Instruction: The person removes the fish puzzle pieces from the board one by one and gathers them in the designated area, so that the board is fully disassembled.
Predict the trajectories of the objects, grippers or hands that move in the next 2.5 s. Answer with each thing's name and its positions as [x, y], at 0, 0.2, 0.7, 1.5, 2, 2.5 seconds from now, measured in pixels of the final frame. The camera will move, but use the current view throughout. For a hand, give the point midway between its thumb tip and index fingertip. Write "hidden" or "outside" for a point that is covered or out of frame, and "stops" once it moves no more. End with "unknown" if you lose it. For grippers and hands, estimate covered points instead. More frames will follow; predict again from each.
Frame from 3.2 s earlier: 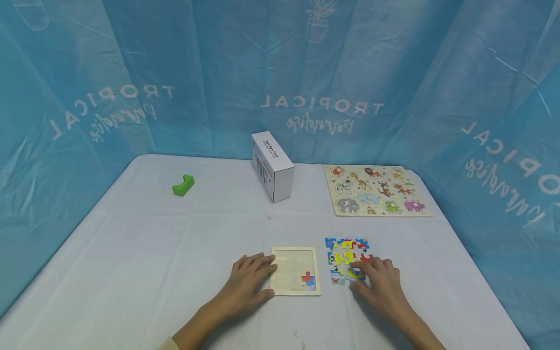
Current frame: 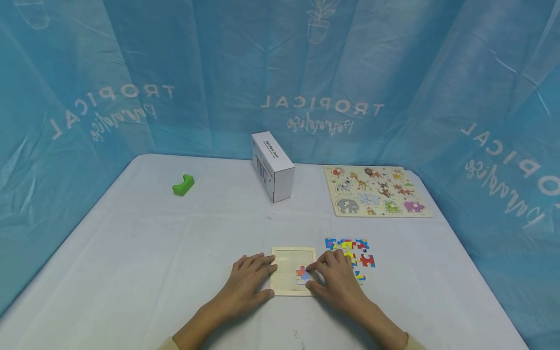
red and blue corner puzzle piece: [304, 276] [305, 276] [321, 268] [362, 270] [372, 277] hidden
right hand: [301, 275] [302, 275] [319, 270] [359, 273] [370, 276] unknown

